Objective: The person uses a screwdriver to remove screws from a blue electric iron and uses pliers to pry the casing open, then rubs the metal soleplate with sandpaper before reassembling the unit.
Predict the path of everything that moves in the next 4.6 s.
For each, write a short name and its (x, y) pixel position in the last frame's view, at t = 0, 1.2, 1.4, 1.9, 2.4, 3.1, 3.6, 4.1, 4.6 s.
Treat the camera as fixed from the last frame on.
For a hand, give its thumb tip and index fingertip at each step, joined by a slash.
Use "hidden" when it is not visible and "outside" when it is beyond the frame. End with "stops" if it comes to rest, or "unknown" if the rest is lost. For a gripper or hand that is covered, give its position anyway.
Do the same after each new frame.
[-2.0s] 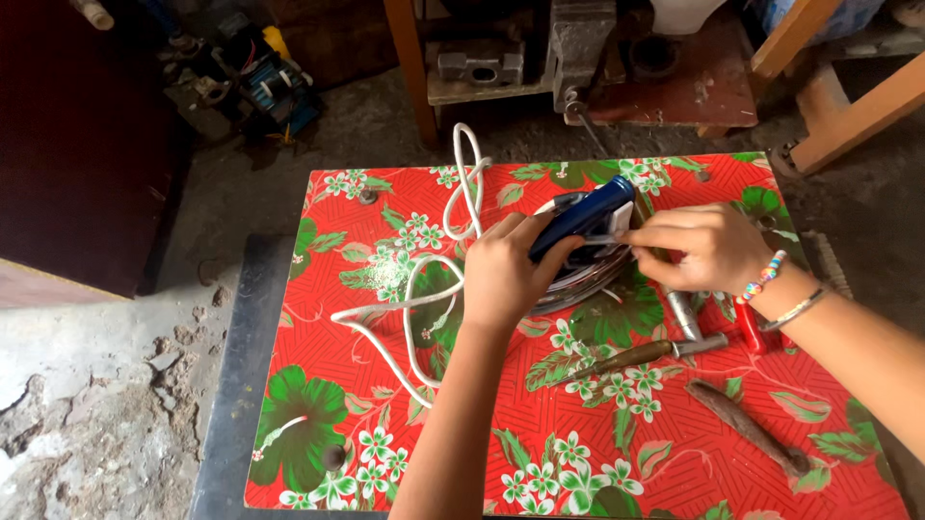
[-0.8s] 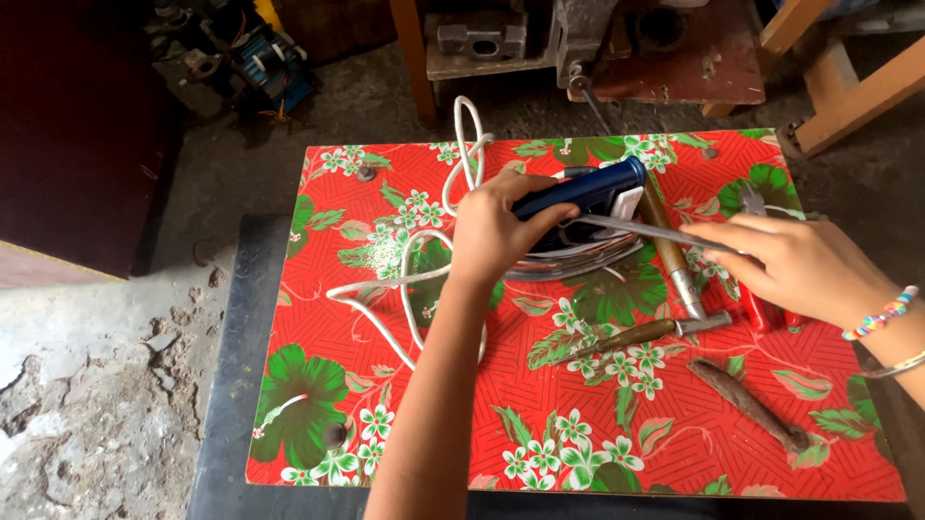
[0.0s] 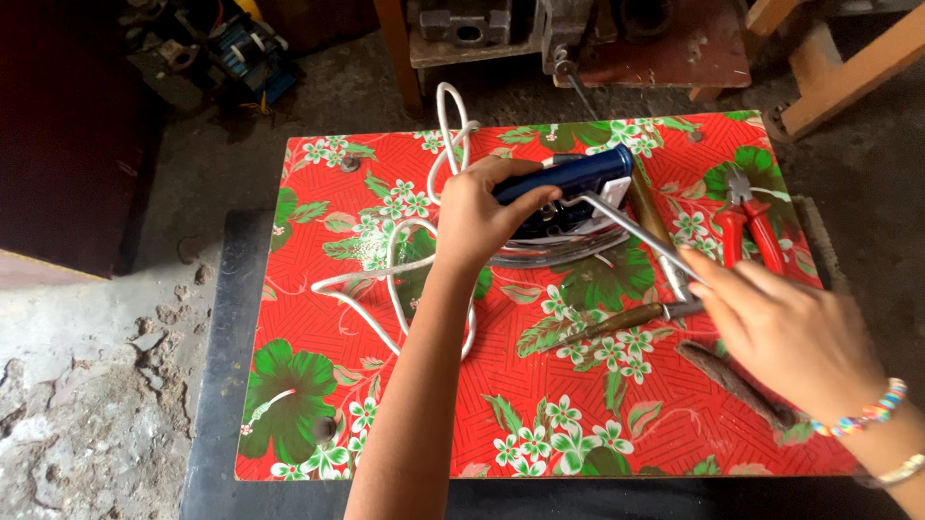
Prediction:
blue electric iron with white cord: (559, 204) (575, 190) (576, 191) (575, 190) (573, 190) (567, 191) (576, 185) stops
silver offset ring wrench: (647, 240) (623, 254) (645, 238) (623, 250) (635, 248) (650, 193) (645, 223) (693, 213) (643, 236)
left hand: (556, 192)/(536, 166) (576, 178)/(541, 167) (579, 183)/(544, 169) (576, 181)/(542, 167) (578, 183)/(544, 165) (564, 185)/(546, 156) (571, 180)/(547, 159) stops
right hand: (707, 301)/(691, 254) (672, 313)/(637, 270) (706, 275)/(664, 249) (681, 308)/(637, 266) (671, 293)/(652, 258) (698, 215)/(673, 199) (687, 260)/(656, 214) (716, 239)/(695, 200) (666, 274)/(644, 226)

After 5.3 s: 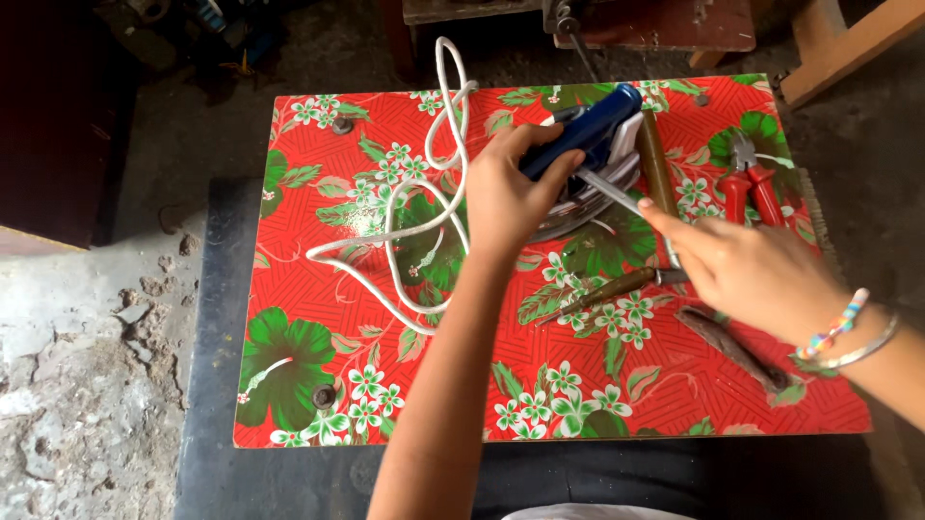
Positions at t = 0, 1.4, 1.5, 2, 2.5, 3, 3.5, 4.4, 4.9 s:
silver offset ring wrench: (630, 204) (643, 201) (653, 185) (639, 219) (619, 219) (635, 207) (622, 222) (643, 183) (662, 214)
left hand: (578, 157)/(553, 131) (568, 165)/(554, 137) (567, 166)/(556, 138) (578, 163)/(561, 134) (581, 158)/(558, 135) (583, 164)/(560, 141) (581, 164)/(561, 141) (570, 175)/(563, 137) (570, 172)/(559, 143)
right hand: (680, 253)/(642, 205) (699, 229)/(666, 199) (701, 221)/(676, 193) (680, 266)/(658, 219) (666, 281)/(640, 229) (690, 256)/(650, 206) (669, 285)/(645, 237) (697, 204)/(662, 183) (720, 250)/(682, 224)

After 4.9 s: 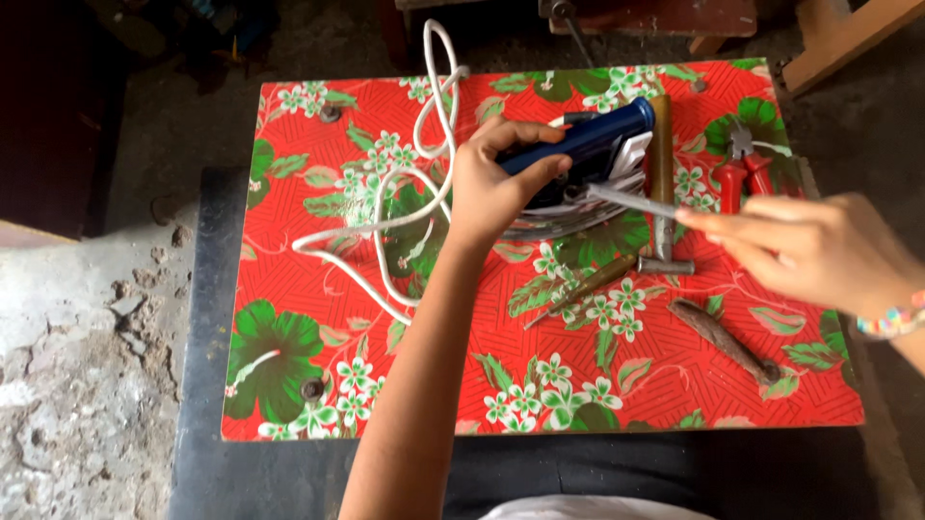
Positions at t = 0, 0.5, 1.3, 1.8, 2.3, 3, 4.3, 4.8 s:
blue electric iron with white cord: (572, 169) (579, 159) (584, 173) (581, 171) (578, 170) (580, 152) stops
silver offset ring wrench: (659, 208) (632, 208) (651, 194) (652, 202) (660, 210) (620, 223) (598, 265) (647, 211)
left hand: (564, 166)/(553, 136) (573, 159)/(554, 134) (568, 169)/(558, 142) (564, 167)/(549, 146) (566, 165)/(549, 149) (574, 157)/(555, 144) (571, 163)/(559, 154) (573, 166)/(564, 159)
right hand: (717, 245)/(679, 219) (683, 261)/(656, 225) (713, 226)/(670, 206) (701, 237)/(678, 206) (714, 264)/(694, 229) (672, 291)/(638, 236) (584, 299)/(603, 243) (655, 255)/(643, 205)

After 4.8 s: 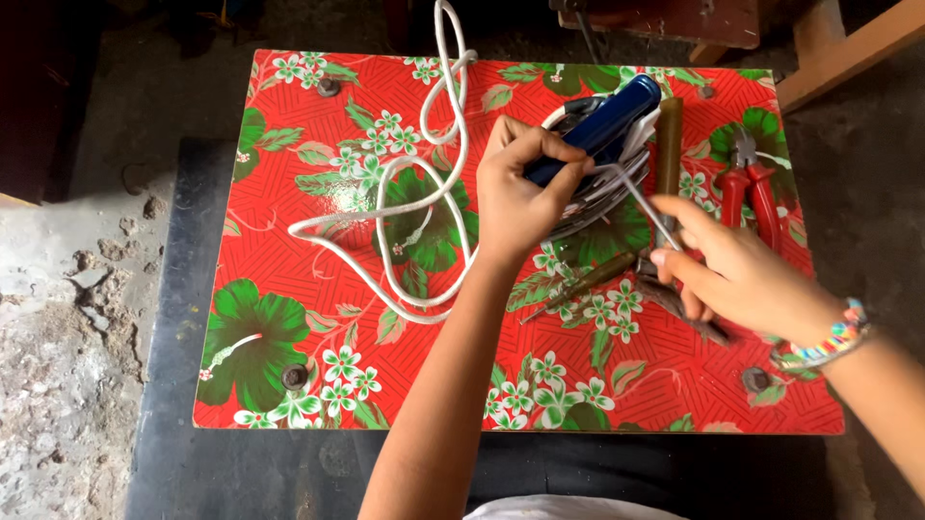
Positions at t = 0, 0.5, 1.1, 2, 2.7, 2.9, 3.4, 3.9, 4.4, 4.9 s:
silver offset ring wrench: (653, 217) (621, 182) (612, 172) (624, 165) (624, 175) (617, 178) (625, 163) (630, 156) (630, 173) (614, 174)
left hand: (585, 166)/(576, 159) (584, 165)/(573, 157) (583, 166)/(572, 158) (585, 173)/(558, 155) (583, 173)/(555, 145) (586, 174)/(556, 148) (586, 169)/(561, 161) stops
right hand: (659, 263)/(648, 211) (660, 228)/(627, 169) (673, 219)/(627, 170) (718, 182)/(640, 161) (672, 222)/(641, 175) (674, 228)/(634, 181) (699, 180)/(635, 165) (720, 175)/(651, 158) (688, 217)/(655, 172) (680, 219)/(638, 179)

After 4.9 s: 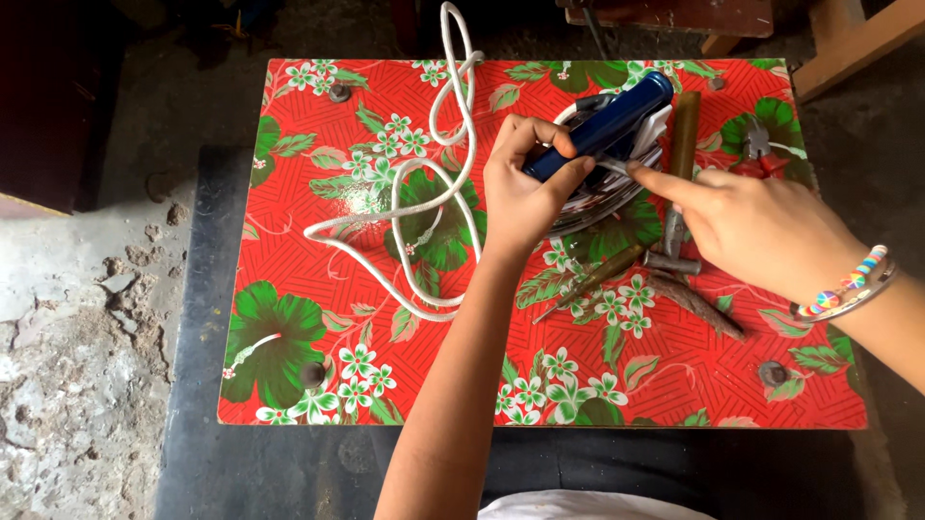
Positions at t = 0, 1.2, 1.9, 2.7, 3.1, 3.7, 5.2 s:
silver offset ring wrench: (620, 168) (634, 172) (633, 175) (624, 174) (635, 161) (654, 150) (618, 199)
left hand: (589, 163)/(565, 153) (591, 175)/(566, 162) (591, 173)/(567, 162) (590, 171)/(564, 162) (591, 175)/(567, 163) (586, 166)/(564, 155) (605, 180)/(589, 182)
right hand: (687, 211)/(644, 172) (707, 201)/(658, 170) (694, 218)/(651, 179) (700, 233)/(640, 186) (684, 187)/(638, 156) (704, 168)/(661, 148) (643, 277)/(625, 205)

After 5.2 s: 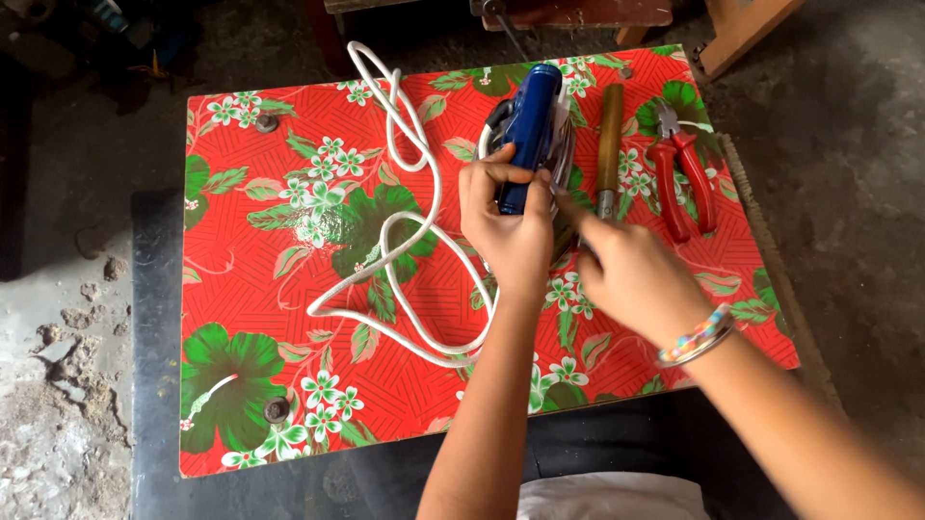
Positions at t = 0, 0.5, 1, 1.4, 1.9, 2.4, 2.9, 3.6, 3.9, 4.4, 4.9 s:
blue electric iron with white cord: (529, 144) (529, 167) (514, 163) (547, 177) (552, 177) (543, 165) (530, 110) (518, 114) (532, 133) (511, 123) (512, 133)
silver offset ring wrench: (556, 192) (565, 170) (574, 166) (594, 232) (574, 218) (562, 204) (545, 135) (541, 132) (559, 134) (545, 138) (562, 146)
left hand: (539, 176)/(524, 181) (495, 218)/(498, 183) (451, 197)/(468, 159) (541, 233)/(535, 229) (550, 236)/(548, 234) (514, 220)/(510, 205) (505, 154)/(501, 140) (482, 157)/(481, 139) (474, 173)/(478, 137) (460, 158)/(464, 129) (463, 163)/(465, 136)
right hand: (591, 262)/(564, 196) (626, 183)/(581, 175) (627, 200)/(584, 169) (616, 275)/(592, 206) (622, 289)/(582, 220) (606, 273)/(575, 209) (584, 202)/(552, 142) (606, 173)/(554, 141) (635, 140)/(572, 137) (605, 168)/(566, 142) (622, 201)/(589, 165)

